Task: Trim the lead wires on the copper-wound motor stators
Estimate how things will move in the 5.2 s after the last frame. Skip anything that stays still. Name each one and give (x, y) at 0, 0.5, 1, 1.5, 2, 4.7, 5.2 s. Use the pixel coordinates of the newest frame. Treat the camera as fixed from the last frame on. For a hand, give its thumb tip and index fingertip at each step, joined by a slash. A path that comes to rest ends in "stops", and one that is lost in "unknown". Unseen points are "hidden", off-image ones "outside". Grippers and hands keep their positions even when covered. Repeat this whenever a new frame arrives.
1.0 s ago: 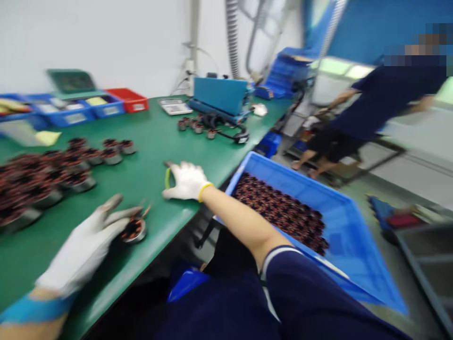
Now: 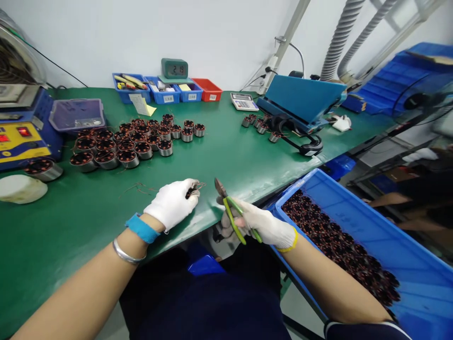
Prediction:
green-handled cutting pliers: (228, 204) (218, 205) (219, 203) (218, 202) (220, 194) (214, 178) (219, 168)
left hand: (196, 193)/(197, 182) (195, 193)/(197, 181) (197, 192)/(198, 183) (195, 192)/(198, 184) (198, 197)/(189, 179) unknown
right hand: (233, 219)/(220, 197) (223, 225)/(210, 207) (224, 222)/(212, 207) (220, 217)/(209, 201) (223, 207)/(214, 196) (219, 196)/(221, 172) (226, 176)/(223, 164)

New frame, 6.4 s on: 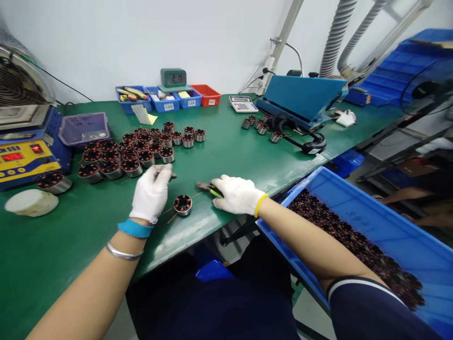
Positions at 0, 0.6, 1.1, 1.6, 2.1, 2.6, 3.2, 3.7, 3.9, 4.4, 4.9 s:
green-handled cutting pliers: (212, 190) (211, 193) (213, 185) (231, 179) (234, 180) stops
copper-wound motor stator: (183, 205) (217, 160) (250, 137) stops
copper-wound motor stator: (132, 167) (134, 167) (134, 169) (125, 169) (198, 198) (196, 199) (193, 211) (194, 210) (192, 213) (195, 205) (187, 204)
left hand: (171, 167)/(173, 173) (149, 165)/(130, 156) (147, 170)/(133, 164) (141, 168)/(134, 166) (204, 206)/(190, 178) (202, 206)/(197, 174) (192, 185)/(190, 191) (183, 215)/(194, 178) (186, 218)/(195, 185) (193, 206)/(190, 196) (188, 210)/(193, 188)
right hand: (213, 200)/(212, 187) (212, 167)/(217, 161) (186, 209)/(184, 185) (224, 183)/(225, 173) (216, 193)/(214, 177) (207, 181)/(206, 170) (189, 223)/(193, 203) (190, 218)/(196, 201) (186, 215)/(187, 207) (191, 213)/(187, 204) (187, 209)/(185, 204)

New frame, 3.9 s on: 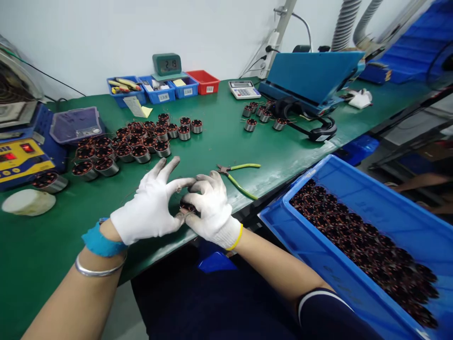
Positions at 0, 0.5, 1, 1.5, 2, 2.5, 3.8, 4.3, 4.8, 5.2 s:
copper-wound motor stator: (188, 208) (192, 199) (184, 199) (185, 196) (186, 202) (186, 203) (185, 203) (187, 198) (196, 198) (197, 193)
left hand: (183, 213)/(191, 179) (191, 200)/(187, 190) (186, 205)/(190, 182) (193, 204)/(189, 178) (196, 203)/(195, 190) (197, 206)/(193, 195) (193, 211)/(194, 196) (199, 203)/(193, 186) (197, 200)/(203, 198) (197, 199)/(201, 196)
right hand: (182, 210)/(183, 202) (188, 208)/(184, 199) (183, 204)/(182, 198) (203, 198)/(202, 196) (202, 194)/(203, 195) (197, 214)/(198, 205) (210, 210)/(204, 208) (213, 224)/(203, 221) (208, 227)/(200, 222) (205, 187)/(206, 183)

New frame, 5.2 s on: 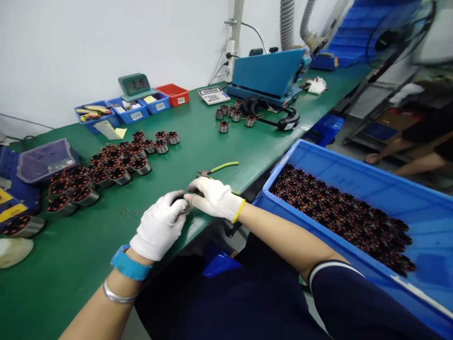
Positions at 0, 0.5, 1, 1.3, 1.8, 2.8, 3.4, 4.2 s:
copper-wound motor stator: (181, 203) (174, 206) (177, 202) (175, 210) (179, 213) (187, 209) (191, 213) (189, 216)
left hand: (183, 208)/(188, 205) (181, 204)/(180, 204) (187, 197)/(186, 195) (181, 215)/(174, 188) (185, 218)/(181, 208) (190, 212)/(185, 199) (191, 216)/(189, 205) (194, 221)/(189, 212)
right hand: (189, 195)/(190, 191) (187, 204)/(189, 202) (182, 214)/(180, 210) (189, 220)/(178, 203) (187, 212)/(187, 203) (203, 204)/(189, 196) (204, 207)/(196, 203) (204, 212)/(201, 203)

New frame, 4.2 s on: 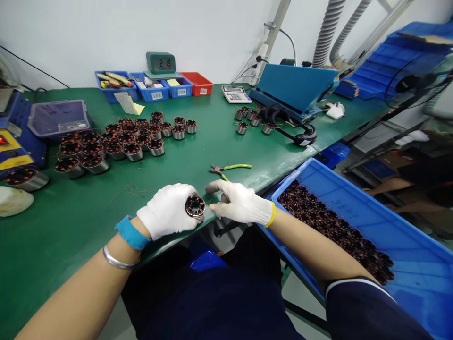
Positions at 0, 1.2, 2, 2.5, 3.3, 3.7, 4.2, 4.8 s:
green-handled cutting pliers: (224, 171) (224, 171) (224, 171) (224, 171) (227, 177) (221, 174) (222, 190) (217, 207)
copper-wound motor stator: (195, 207) (211, 212) (206, 210) (191, 201) (182, 196) stops
left hand: (200, 212)/(196, 203) (213, 241)/(209, 234) (210, 216)/(204, 196) (201, 208)/(189, 193) (189, 188)/(186, 188) (186, 187)/(186, 183) (188, 187)/(188, 187) (190, 190)/(191, 190)
right hand: (212, 206)/(209, 196) (224, 203)/(226, 206) (216, 206)/(220, 209) (234, 190)/(236, 197) (236, 194)/(234, 166) (231, 182)/(228, 169) (219, 203)/(209, 190) (209, 222)/(213, 217)

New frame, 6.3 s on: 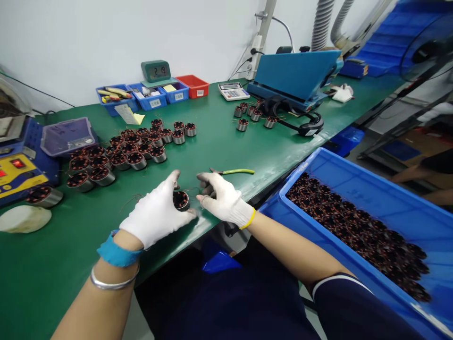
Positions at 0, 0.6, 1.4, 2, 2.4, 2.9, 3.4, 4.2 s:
copper-wound motor stator: (180, 200) (187, 199) (188, 199) (189, 199) (191, 199) (189, 198) (187, 198) (210, 209)
left hand: (194, 206)/(178, 173) (198, 204)/(192, 198) unknown
right hand: (199, 196)/(196, 174) (191, 173)/(197, 179) (200, 189)/(197, 179) (198, 188)/(192, 181) (207, 198)/(200, 193) (206, 208)/(203, 201) (200, 198)/(199, 200) (220, 202)/(220, 204)

